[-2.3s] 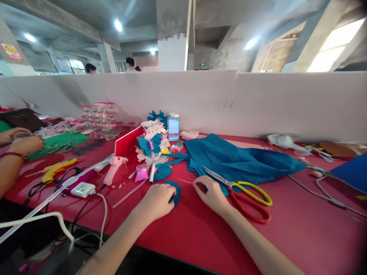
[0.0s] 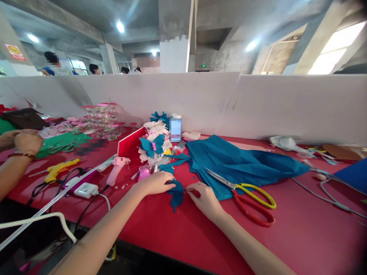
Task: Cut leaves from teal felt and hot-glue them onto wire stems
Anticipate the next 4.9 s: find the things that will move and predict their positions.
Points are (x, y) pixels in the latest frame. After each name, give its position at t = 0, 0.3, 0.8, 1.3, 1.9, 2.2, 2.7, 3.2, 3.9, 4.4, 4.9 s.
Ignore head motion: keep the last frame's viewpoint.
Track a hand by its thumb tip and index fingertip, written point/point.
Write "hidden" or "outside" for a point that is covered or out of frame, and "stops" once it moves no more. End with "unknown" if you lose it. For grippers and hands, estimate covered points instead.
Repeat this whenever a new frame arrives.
left hand: (177, 186)/(173, 188) (177, 186)/(174, 188) (176, 186)/(174, 189) (176, 186)/(173, 188) (176, 186)/(174, 188) (176, 185)/(172, 189) (167, 184)/(169, 184) (167, 197)/(172, 190) (166, 198)/(172, 191) (161, 195)/(165, 186) (168, 201)/(172, 192)
right hand: (191, 192)/(185, 192) (191, 193)/(185, 192) (191, 193)/(185, 192) (191, 193)/(184, 193) (188, 189)/(184, 187) (179, 186)/(179, 188) stops

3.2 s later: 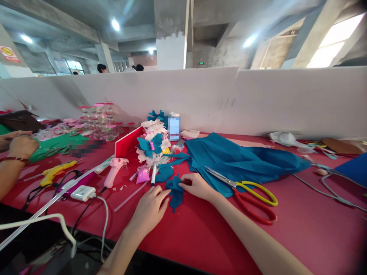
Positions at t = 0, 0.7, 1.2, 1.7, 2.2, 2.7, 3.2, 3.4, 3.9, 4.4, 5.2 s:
left hand: (166, 197)/(171, 190) (166, 199)/(171, 191) (160, 196)/(164, 186) (168, 201)/(171, 192) (169, 201)/(173, 192) (162, 201)/(168, 194) (164, 200)/(168, 194) (164, 200)/(168, 194) (163, 200)/(168, 194) (162, 201)/(168, 195) (152, 194)/(154, 192)

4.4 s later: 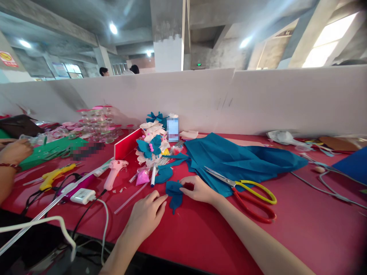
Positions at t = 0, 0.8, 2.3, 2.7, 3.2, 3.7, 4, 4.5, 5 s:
pink hot glue gun: (115, 170) (115, 170) (145, 182) (148, 182) (149, 182) (149, 182) (148, 182) (152, 181) (160, 182)
left hand: (162, 202)/(168, 196) (152, 196)/(154, 193) (138, 189)/(137, 186) (140, 188)/(139, 184) (139, 188)/(140, 182) (139, 188)/(139, 183) (138, 187)/(139, 183) (141, 186)/(142, 183) (149, 186)/(151, 181)

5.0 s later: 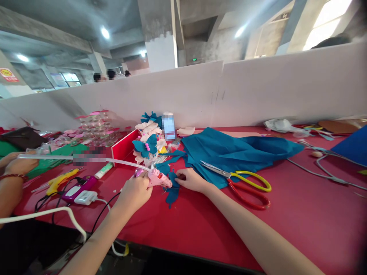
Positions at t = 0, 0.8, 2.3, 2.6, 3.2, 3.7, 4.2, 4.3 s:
pink hot glue gun: (156, 179) (158, 178) (150, 179) (150, 180) (101, 176) (117, 164) (116, 169) (116, 169)
left hand: (146, 184)/(149, 179) (147, 183)/(149, 179) (141, 185)/(142, 181) (144, 186)/(143, 180) (106, 183)/(101, 185) (124, 167)/(120, 173) (121, 182)/(110, 176) (127, 186)/(116, 178)

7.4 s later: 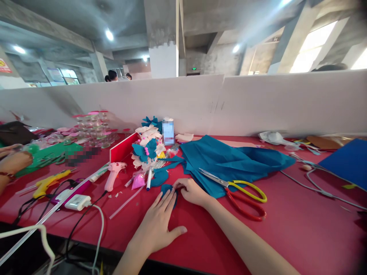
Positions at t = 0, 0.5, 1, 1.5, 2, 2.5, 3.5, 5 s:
long thin wire stem: hidden hidden hidden hidden hidden hidden (145, 170) (196, 178)
left hand: (184, 229)/(178, 195) (183, 228)/(177, 194) (183, 231)/(178, 195) (142, 189)/(141, 183) (143, 190)/(146, 186) (145, 173)/(145, 177) (127, 182)/(126, 184) (168, 195)/(160, 177)
right hand: (185, 192)/(173, 190) (199, 183)/(192, 182) (204, 192)/(197, 193) (204, 194)/(197, 197) (202, 188)/(196, 187) (210, 180)/(207, 176) (211, 179)/(207, 174) (201, 180)/(191, 176)

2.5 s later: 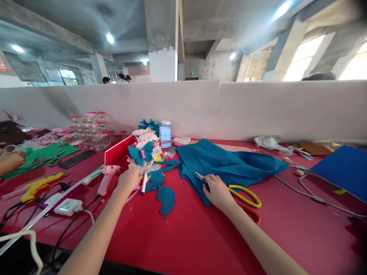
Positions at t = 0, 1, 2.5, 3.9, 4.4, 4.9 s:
long thin wire stem: hidden (139, 174) (191, 183) (208, 197) (203, 188) (199, 191)
left hand: (140, 177)/(140, 180) (121, 186)/(119, 188) (162, 200)/(155, 181) (160, 203)/(166, 210) (128, 229)/(133, 218) (157, 224)/(158, 200)
right hand: (205, 184)/(202, 180) (206, 183)/(202, 178) (196, 185)/(186, 180) (191, 200)/(182, 193) (197, 194)/(186, 190) (194, 198)/(182, 192)

